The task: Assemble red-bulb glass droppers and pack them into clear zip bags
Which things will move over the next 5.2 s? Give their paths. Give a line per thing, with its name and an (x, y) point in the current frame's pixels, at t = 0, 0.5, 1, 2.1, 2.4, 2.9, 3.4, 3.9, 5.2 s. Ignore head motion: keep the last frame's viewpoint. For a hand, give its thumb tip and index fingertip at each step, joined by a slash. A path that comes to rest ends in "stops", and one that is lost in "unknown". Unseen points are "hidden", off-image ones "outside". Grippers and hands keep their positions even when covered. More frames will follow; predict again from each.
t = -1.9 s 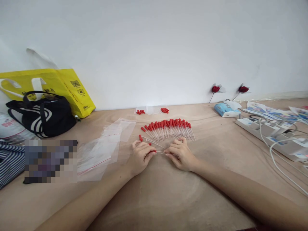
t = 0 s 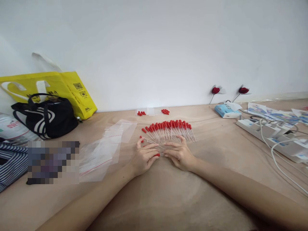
red-bulb glass dropper: (163, 154) (163, 140) (157, 130) hidden hidden hidden hidden hidden hidden
red rubber bulb: hidden (147, 147) (147, 146) (148, 148) (149, 148) (152, 149) (151, 149) (153, 152) (150, 153)
glass dropper tube: (154, 144) (154, 144) (154, 144) (155, 146) (161, 146) (162, 149) (160, 151) stops
left hand: (158, 155)/(161, 156) (151, 148)/(151, 137) (147, 148)/(147, 145) (149, 149)/(150, 149) (149, 149)/(151, 149) (152, 150)/(155, 150) (152, 149)/(153, 150) (153, 152)/(155, 155) (154, 153)/(154, 154)
right hand: (167, 154)/(163, 156) (169, 144)/(167, 144) (157, 130)/(158, 131) (155, 145)/(159, 146) (168, 146)/(168, 147) (168, 151)/(165, 152) (164, 156)/(163, 155) (167, 154)/(163, 156) (164, 154)/(164, 154)

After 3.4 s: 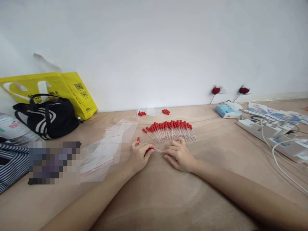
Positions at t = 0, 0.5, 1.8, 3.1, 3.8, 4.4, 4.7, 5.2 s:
glass dropper tube: (161, 151) (162, 153) (161, 153) (153, 136) hidden hidden hidden hidden
red rubber bulb: (138, 139) (138, 139) (138, 139) hidden (139, 140) (155, 150) stops
glass dropper tube: hidden hidden hidden (147, 145) (152, 146) (163, 150) (163, 148) (162, 151)
left hand: (153, 149)/(154, 150) (154, 152)/(156, 155) (155, 154)/(155, 154) (138, 142)/(143, 140) (140, 143)/(142, 140) (154, 151)/(157, 150) stops
right hand: (165, 156)/(163, 155) (168, 154)/(164, 156) (165, 154)/(165, 154) (152, 136)/(152, 136) (156, 146)/(159, 146) (169, 151)/(167, 151) (168, 150)/(166, 150) (167, 155)/(165, 155)

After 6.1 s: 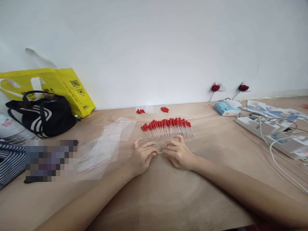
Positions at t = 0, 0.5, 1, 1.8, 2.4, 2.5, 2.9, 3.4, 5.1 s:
red rubber bulb: (154, 153) (154, 154) (153, 154) (152, 153) (153, 154) (150, 153) (149, 152) (148, 145) hidden
clear zip bag: hidden hidden hidden hidden hidden hidden (94, 162) (94, 162) (87, 156)
left hand: (154, 152)/(158, 155) (155, 153)/(158, 156) (156, 156)/(158, 152) (155, 154)/(156, 154) (156, 156)/(157, 155) (154, 155)/(155, 154) (152, 154)/(154, 152) (147, 147)/(149, 142) (108, 148)/(105, 143)
right hand: (166, 154)/(164, 156) (162, 153)/(160, 155) (166, 155)/(161, 152) (167, 151)/(166, 154) (166, 150)/(166, 153) (169, 149)/(168, 151) (168, 151)/(167, 152) (165, 150)/(165, 151) (172, 151)/(171, 151)

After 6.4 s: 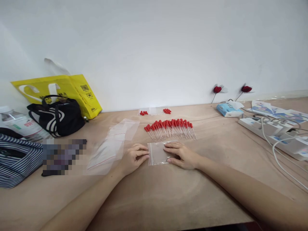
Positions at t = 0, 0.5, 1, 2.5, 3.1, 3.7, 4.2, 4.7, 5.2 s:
red rubber bulb: hidden hidden hidden (135, 147) (141, 149) (161, 155) (160, 154) (160, 157) (159, 152)
glass dropper tube: hidden hidden hidden (148, 150) (154, 150) (172, 155) (172, 153) (171, 156) (171, 152)
clear zip bag: (162, 153) (166, 153) (168, 152) (168, 150) (168, 150) (167, 152) (168, 151) (165, 154) (166, 151)
left hand: (148, 155)/(151, 155) (156, 161)/(167, 159) (149, 147)/(156, 148) (132, 148)/(136, 148) (140, 151)/(143, 150) (159, 158)/(156, 156) (157, 156)/(157, 157) (157, 159)/(153, 161) (146, 132)/(148, 130)
right hand: (168, 162)/(162, 150) (172, 163)/(166, 147) (169, 162)/(165, 142) (167, 161)/(164, 142) (167, 161)/(164, 142) (170, 164)/(165, 142) (174, 162)/(169, 142) (168, 166)/(163, 145) (174, 163)/(167, 143)

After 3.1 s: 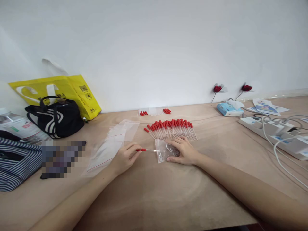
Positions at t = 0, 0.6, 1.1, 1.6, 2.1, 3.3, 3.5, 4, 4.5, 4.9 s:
red rubber bulb: (141, 150) (162, 156) (161, 154) (161, 158) (159, 153) (159, 153) (159, 153) (158, 153) stops
glass dropper tube: (155, 151) (173, 155) (172, 153) (171, 156) (171, 152) hidden hidden hidden hidden hidden
red-bulb glass dropper: (151, 135) (151, 135) (151, 135) (151, 135) (151, 135) (157, 148) (163, 148) stops
left hand: (141, 151)/(143, 151) (159, 159)/(157, 157) (157, 157)/(158, 157) (157, 160)/(153, 161) (146, 132)/(148, 130) (150, 148)/(148, 148) (154, 150)/(151, 148) (155, 158)/(153, 151) (150, 160)/(147, 144) (151, 163)/(152, 146)
right hand: (168, 161)/(164, 143) (171, 165)/(165, 143) (175, 163)/(169, 142) (169, 167)/(163, 146) (175, 164)/(168, 144) (173, 163)/(166, 144) (171, 164)/(164, 144) (171, 163)/(165, 143) (173, 160)/(169, 141) (173, 162)/(167, 140)

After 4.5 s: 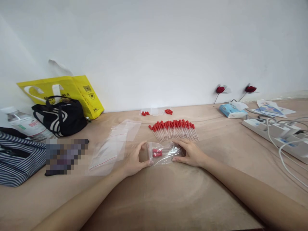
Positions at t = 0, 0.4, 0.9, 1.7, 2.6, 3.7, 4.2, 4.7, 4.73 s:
red-bulb glass dropper: (155, 133) (155, 133) (155, 133) (151, 134) (132, 148) (156, 150) (165, 149) stops
left hand: (152, 161)/(148, 144) (153, 163)/(154, 146) (145, 132)/(148, 129) (146, 130)/(148, 131) (124, 151)/(127, 149) (147, 151)/(149, 147) (153, 147)/(150, 144) (152, 132)/(152, 130) (153, 130)/(153, 128)

